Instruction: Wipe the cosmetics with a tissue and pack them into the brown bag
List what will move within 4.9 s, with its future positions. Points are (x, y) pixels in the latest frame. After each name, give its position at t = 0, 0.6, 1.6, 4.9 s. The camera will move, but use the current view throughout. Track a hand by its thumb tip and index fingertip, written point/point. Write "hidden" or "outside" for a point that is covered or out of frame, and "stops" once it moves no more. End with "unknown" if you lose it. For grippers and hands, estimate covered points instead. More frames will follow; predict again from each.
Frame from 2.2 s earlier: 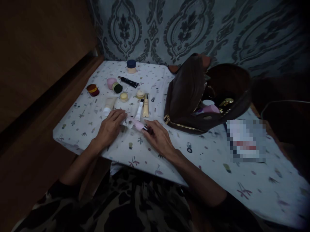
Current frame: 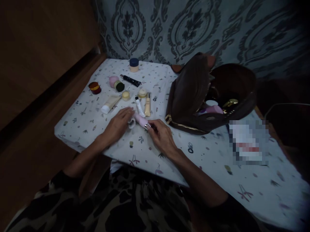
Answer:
pink cosmetic tube: (141, 120) (137, 114) (139, 119) (227, 55)
white tissue: (132, 122) (149, 133) (129, 118) hidden
left hand: (125, 122)/(137, 113) (140, 130)/(153, 124) (121, 114)/(132, 109) unknown
right hand: (147, 126)/(145, 124) (150, 128)/(146, 121) (147, 129)/(144, 121) (224, 59)/(223, 62)

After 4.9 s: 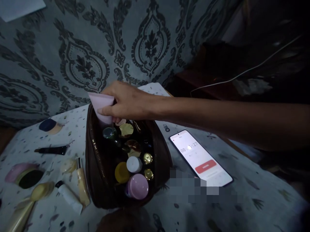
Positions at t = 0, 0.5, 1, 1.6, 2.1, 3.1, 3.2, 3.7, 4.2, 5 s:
pink cosmetic tube: (103, 107) (105, 119) (106, 122) (109, 126) (110, 123) stops
black cosmetic tube: (52, 150) (52, 150) (52, 150) (52, 150) (52, 150) (62, 152) (53, 150) outside outside outside
right hand: (103, 112)/(106, 114) (101, 116)/(117, 124) (110, 116)/(119, 123) (113, 125)/(110, 132) (119, 115)/(106, 119) outside outside outside outside outside

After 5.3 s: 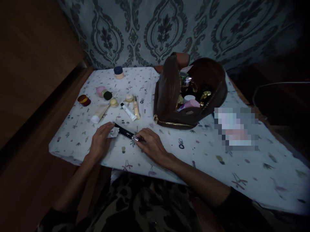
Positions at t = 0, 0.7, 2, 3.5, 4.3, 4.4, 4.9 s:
white tissue: (113, 133) (134, 144) (138, 145) (136, 146) (111, 135) (111, 135) (136, 146)
black cosmetic tube: (125, 132) (122, 130) (122, 131) (121, 133) (125, 137) (125, 137) (113, 136)
left hand: (106, 138)/(116, 126) (127, 145)/(137, 137) (127, 144)/(139, 136) (130, 145)/(139, 136) (107, 135)/(113, 125) (106, 135)/(113, 126) (133, 145)/(138, 134)
right hand: (136, 139)/(137, 141) (138, 141)/(136, 141) (141, 142)/(137, 141) (141, 143)/(135, 139) (137, 142)/(133, 141) (136, 142)/(132, 141) (138, 144)/(133, 141)

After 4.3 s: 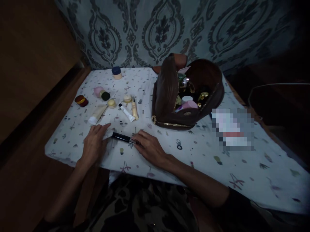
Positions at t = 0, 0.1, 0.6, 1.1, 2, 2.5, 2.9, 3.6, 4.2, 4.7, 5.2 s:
white tissue: (108, 137) (108, 137) (134, 148) (113, 138) (120, 143) (125, 145) (129, 147) (117, 154) (114, 154) (129, 149) (126, 143)
black cosmetic tube: (123, 138) (123, 138) (111, 138) (123, 141) (125, 143) (124, 145) (104, 147) (122, 147) (123, 144) (134, 134) (138, 131)
left hand: (105, 136)/(111, 126) (104, 137)/(111, 127) (131, 146)/(136, 135) (114, 136)/(116, 128) (118, 138)/(121, 134) (115, 144)/(119, 138) (127, 144)/(130, 133) (116, 152)/(121, 140) (108, 153)/(119, 137) (128, 149)/(130, 141) (133, 140)/(127, 129)
right hand: (135, 143)/(131, 142) (134, 144)/(130, 142) (136, 146)/(130, 143) (132, 145)/(132, 143) (133, 146)/(133, 145) (131, 147)/(131, 147) (133, 147)/(133, 148) (130, 149)/(131, 147) (133, 144)/(133, 143) (132, 143)/(129, 141) (138, 136)/(138, 135)

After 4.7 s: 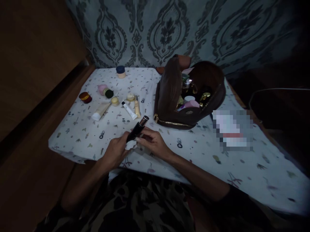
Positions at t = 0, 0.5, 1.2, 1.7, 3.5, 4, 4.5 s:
white tissue: (131, 145) (129, 138) (123, 126) (139, 121) hidden (148, 121) (151, 122)
black cosmetic tube: (137, 130) (141, 127) (140, 131) (180, 120) (186, 56) hidden hidden
left hand: (130, 145)/(133, 138) (136, 136)/(130, 125) (129, 114)/(128, 112) (152, 108)/(143, 106) unknown
right hand: (136, 138)/(132, 137) (141, 131)/(141, 131) (138, 137)/(138, 127) (189, 129)/(186, 121) (185, 63)/(195, 66) (212, 41)/(211, 53) (228, 124)/(215, 130)

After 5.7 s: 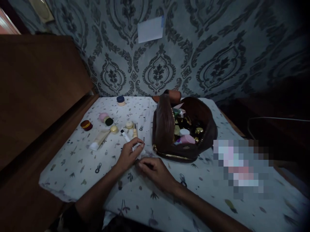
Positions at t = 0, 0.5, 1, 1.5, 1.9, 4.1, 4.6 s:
green jar with dark lid: (108, 121) (108, 121) (109, 122) (106, 121) (140, 162) (146, 167) (148, 166)
left hand: (143, 144)/(144, 147) (106, 123)/(109, 117) (108, 124)/(112, 119) (112, 125)/(109, 119) (146, 168)/(140, 161) unknown
right hand: (139, 164)/(143, 174) (140, 165)/(141, 174) (141, 166)/(140, 173) (141, 166)/(137, 166) (138, 173)/(137, 153) (143, 176)/(145, 153) (149, 178)/(150, 155)

